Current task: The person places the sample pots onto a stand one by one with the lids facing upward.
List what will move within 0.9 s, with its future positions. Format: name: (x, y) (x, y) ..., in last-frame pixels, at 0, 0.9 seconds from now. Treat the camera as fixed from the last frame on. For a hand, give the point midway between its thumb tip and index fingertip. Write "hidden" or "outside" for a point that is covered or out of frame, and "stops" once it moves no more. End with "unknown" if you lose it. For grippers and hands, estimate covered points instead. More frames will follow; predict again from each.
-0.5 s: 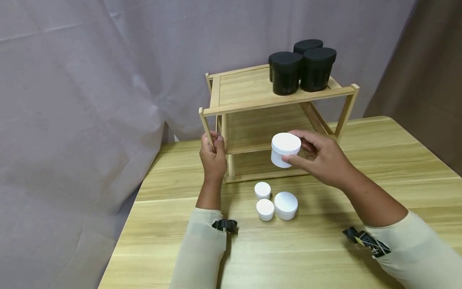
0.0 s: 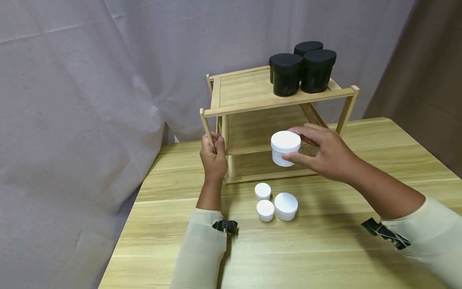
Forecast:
large white pot with lid: (285, 149) (280, 133)
right hand: (291, 147) (285, 132)

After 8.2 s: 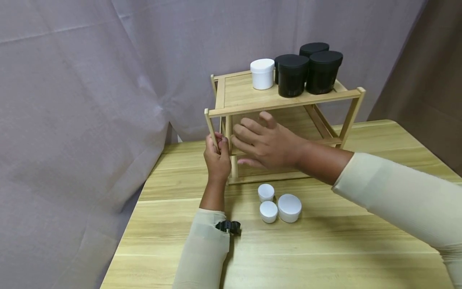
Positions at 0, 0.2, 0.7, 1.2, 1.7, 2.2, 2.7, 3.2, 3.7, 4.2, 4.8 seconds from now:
right hand: (243, 151) (244, 166) (246, 188) (255, 184) (278, 186) (289, 193) (294, 202) (295, 206) (295, 211) (295, 209) (296, 208)

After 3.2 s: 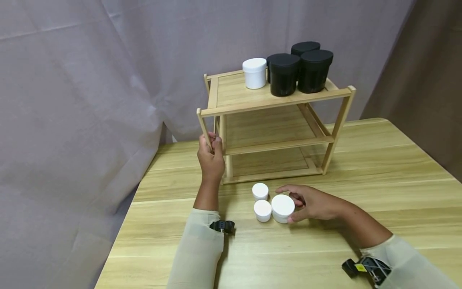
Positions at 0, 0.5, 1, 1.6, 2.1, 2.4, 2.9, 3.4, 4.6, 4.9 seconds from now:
large white pot with lid: (283, 209) (284, 209) (283, 208) (285, 207) (286, 204) (287, 200) (288, 190) (295, 179) (294, 174) (295, 171)
right hand: (289, 204) (288, 210) (289, 207) (290, 207) (292, 203) (293, 199) (292, 189) (300, 177) (301, 173) (300, 170)

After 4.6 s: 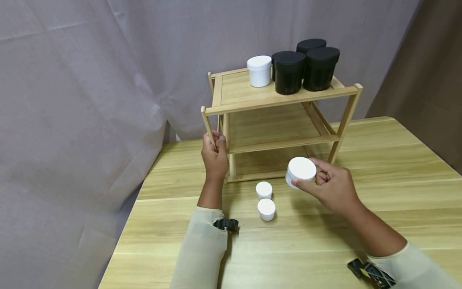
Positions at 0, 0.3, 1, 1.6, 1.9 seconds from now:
large white pot with lid: (301, 173) (301, 171) (291, 153) (282, 133) (275, 127)
right hand: (306, 172) (305, 169) (293, 154) (286, 137) (283, 130)

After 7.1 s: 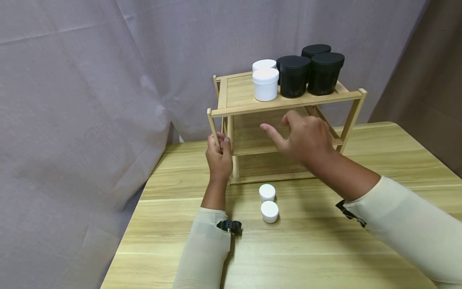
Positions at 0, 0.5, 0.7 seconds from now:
right hand: (283, 128) (277, 146) (278, 150)

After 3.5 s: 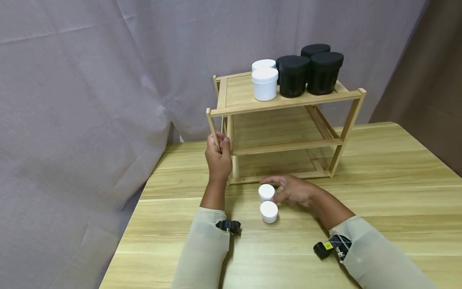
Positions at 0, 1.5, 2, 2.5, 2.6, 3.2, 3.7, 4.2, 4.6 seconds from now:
small white pot with lid: (266, 193) (268, 193) (268, 192) (268, 189) (267, 187) (267, 178) (268, 175) stops
right hand: (273, 192) (273, 194) (272, 193) (272, 189) (272, 187) (271, 179) (271, 175) stops

